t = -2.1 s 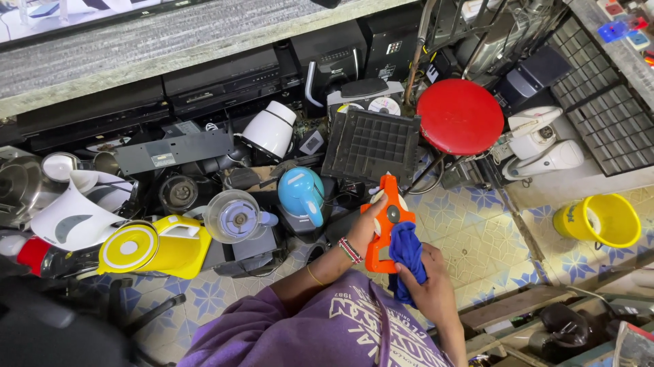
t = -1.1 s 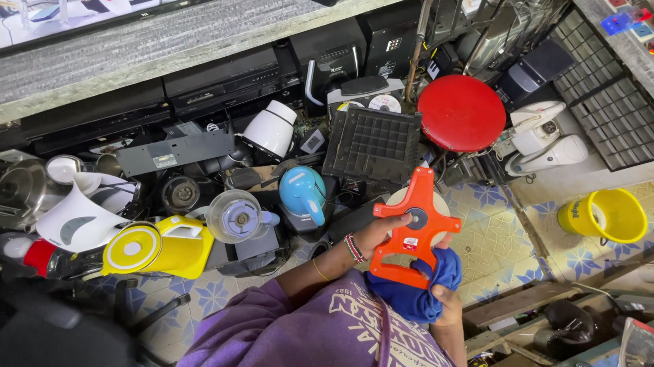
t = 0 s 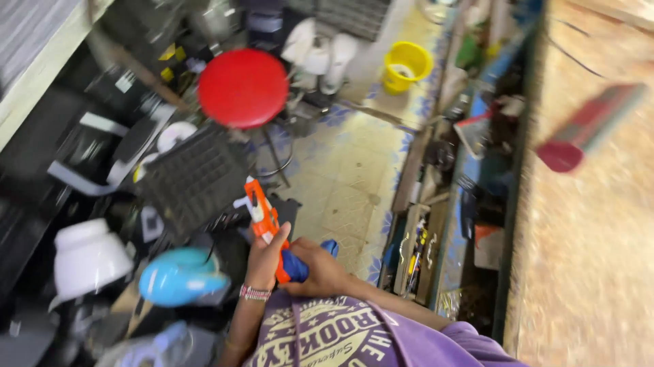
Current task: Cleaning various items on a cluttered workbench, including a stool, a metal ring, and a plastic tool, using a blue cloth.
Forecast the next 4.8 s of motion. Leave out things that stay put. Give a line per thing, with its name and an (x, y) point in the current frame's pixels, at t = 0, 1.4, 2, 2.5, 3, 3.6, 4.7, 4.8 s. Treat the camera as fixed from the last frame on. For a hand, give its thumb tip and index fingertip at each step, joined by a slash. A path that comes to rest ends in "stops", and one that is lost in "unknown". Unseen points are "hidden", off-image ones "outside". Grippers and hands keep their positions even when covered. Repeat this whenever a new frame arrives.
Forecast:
orange measuring tape reel: (266, 224) (574, 259) hidden hidden hidden hidden hidden hidden
blue cloth: (298, 265) (468, 246) (310, 252) (244, 246) (251, 242) (277, 238) (36, 126) (40, 130)
left hand: (285, 222)/(271, 213) (344, 237)/(350, 230) (312, 251)/(320, 242) (223, 247)/(233, 227) (224, 235)/(242, 220) (233, 240)/(240, 237) outside outside
right hand: (284, 285)/(286, 259) (501, 245)/(485, 234) (315, 251)/(297, 228) (353, 231)/(321, 199) (372, 190)/(338, 178) (283, 225)/(272, 218) (12, 127)/(46, 99) (21, 128)/(44, 92)

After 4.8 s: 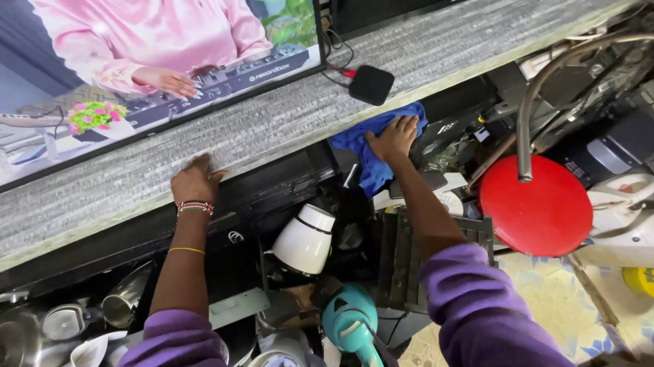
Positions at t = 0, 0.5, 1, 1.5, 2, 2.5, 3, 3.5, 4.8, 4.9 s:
blue cloth: (372, 143) (374, 146) (336, 155) (340, 171) (369, 148) (364, 145) (365, 139) (368, 133) (359, 139) (355, 138)
left hand: (225, 172)/(209, 156) (223, 176)/(211, 162) (226, 173)/(215, 166) (211, 168)/(209, 166) (213, 172)/(209, 166) (220, 172)/(212, 163) (219, 172)/(212, 166) (221, 172)/(212, 165) (213, 167)/(213, 164) (214, 168)/(213, 164)
right hand: (366, 135)/(401, 118) (374, 147)/(396, 119) (333, 156)/(334, 140) (339, 154)/(343, 135) (384, 127)/(404, 109) (355, 133)/(387, 112) (353, 139)/(379, 117) (355, 157)/(358, 136) (358, 156)/(376, 134) (350, 158)/(360, 139)

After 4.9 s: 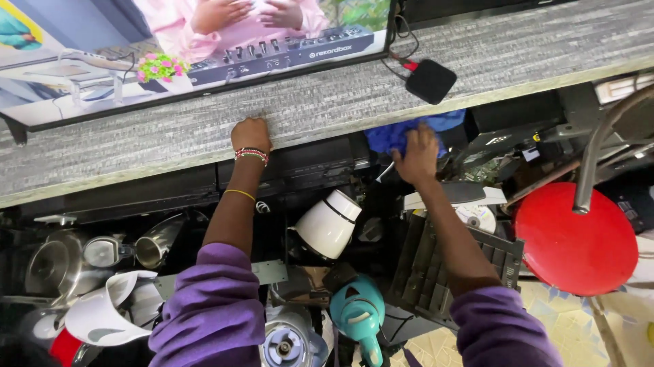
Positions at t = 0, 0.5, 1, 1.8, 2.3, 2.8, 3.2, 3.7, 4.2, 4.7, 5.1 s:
blue cloth: (405, 133) (421, 144) (392, 156) (377, 182) (383, 183) (373, 177) (366, 186) (401, 176) (446, 166) (432, 168) (371, 184)
left hand: (261, 137)/(260, 133) (263, 141)/(258, 135) (263, 131)/(264, 130) (261, 130)/(262, 130) (257, 133)/(260, 133) (252, 137)/(258, 138) (259, 143)/(255, 140) (267, 150)/(246, 133) stops
right hand: (395, 152)/(410, 135) (449, 129)/(454, 125) (384, 185)/(396, 176) (376, 182)/(383, 172) (387, 188)/(389, 170) (374, 186)/(377, 182) (377, 186)/(377, 180) (417, 159)/(427, 174) (464, 144)/(465, 146) (439, 156)/(444, 157) (373, 175)/(369, 178)

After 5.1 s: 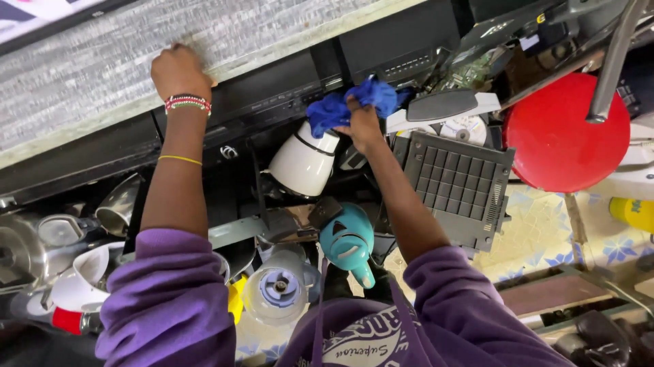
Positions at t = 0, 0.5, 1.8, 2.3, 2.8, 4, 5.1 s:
blue cloth: (349, 106) (370, 101) (375, 94) (357, 81) outside outside (223, 6)
left hand: (212, 81)/(180, 66) (216, 81)/(183, 66) (208, 82)/(185, 60) (212, 75)/(188, 57) (205, 72)/(186, 53) (187, 55)/(185, 51) (185, 49)/(185, 45)
right hand: (350, 94)/(346, 99) (366, 104)/(372, 98) (370, 97)/(389, 94) (367, 68)/(370, 69) outside outside (225, 15)/outside

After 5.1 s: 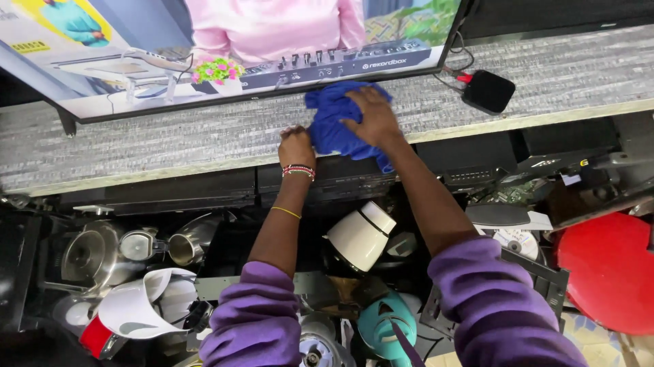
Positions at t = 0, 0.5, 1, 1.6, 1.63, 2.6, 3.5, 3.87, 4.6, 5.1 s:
blue cloth: (341, 118) (328, 117) (420, 102) (388, 109) (396, 110) (281, 117) (358, 106) (421, 99) (354, 153) outside
left hand: (300, 139)/(300, 136) (305, 137)/(303, 134) (300, 146)/(297, 134) (300, 140)/(297, 134) (300, 140)/(297, 134) (304, 145)/(309, 145) (300, 140)/(299, 138) (301, 142)/(300, 139) (305, 137)/(304, 132) (354, 182)/(338, 173)
right hand: (341, 124)/(345, 95) (313, 126)/(319, 103) (421, 90)/(452, 70) (385, 103)/(394, 72) (395, 99)/(405, 71) (287, 118)/(262, 105) (372, 129)/(373, 106) (424, 106)/(437, 86) (361, 159)/(362, 147) outside

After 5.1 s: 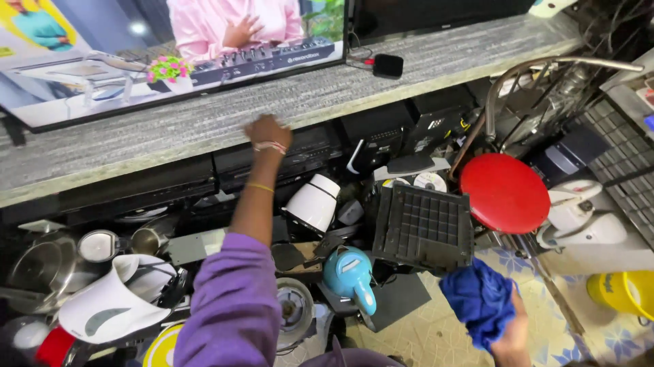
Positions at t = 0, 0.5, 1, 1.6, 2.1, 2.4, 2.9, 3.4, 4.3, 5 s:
blue cloth: (478, 300) outside outside outside outside outside outside outside outside outside
left hand: (290, 130)/(277, 128) outside/(438, 349) outside outside outside outside outside outside outside outside
right hand: (497, 275)/(469, 266) outside/(449, 358) outside outside outside outside outside outside outside outside

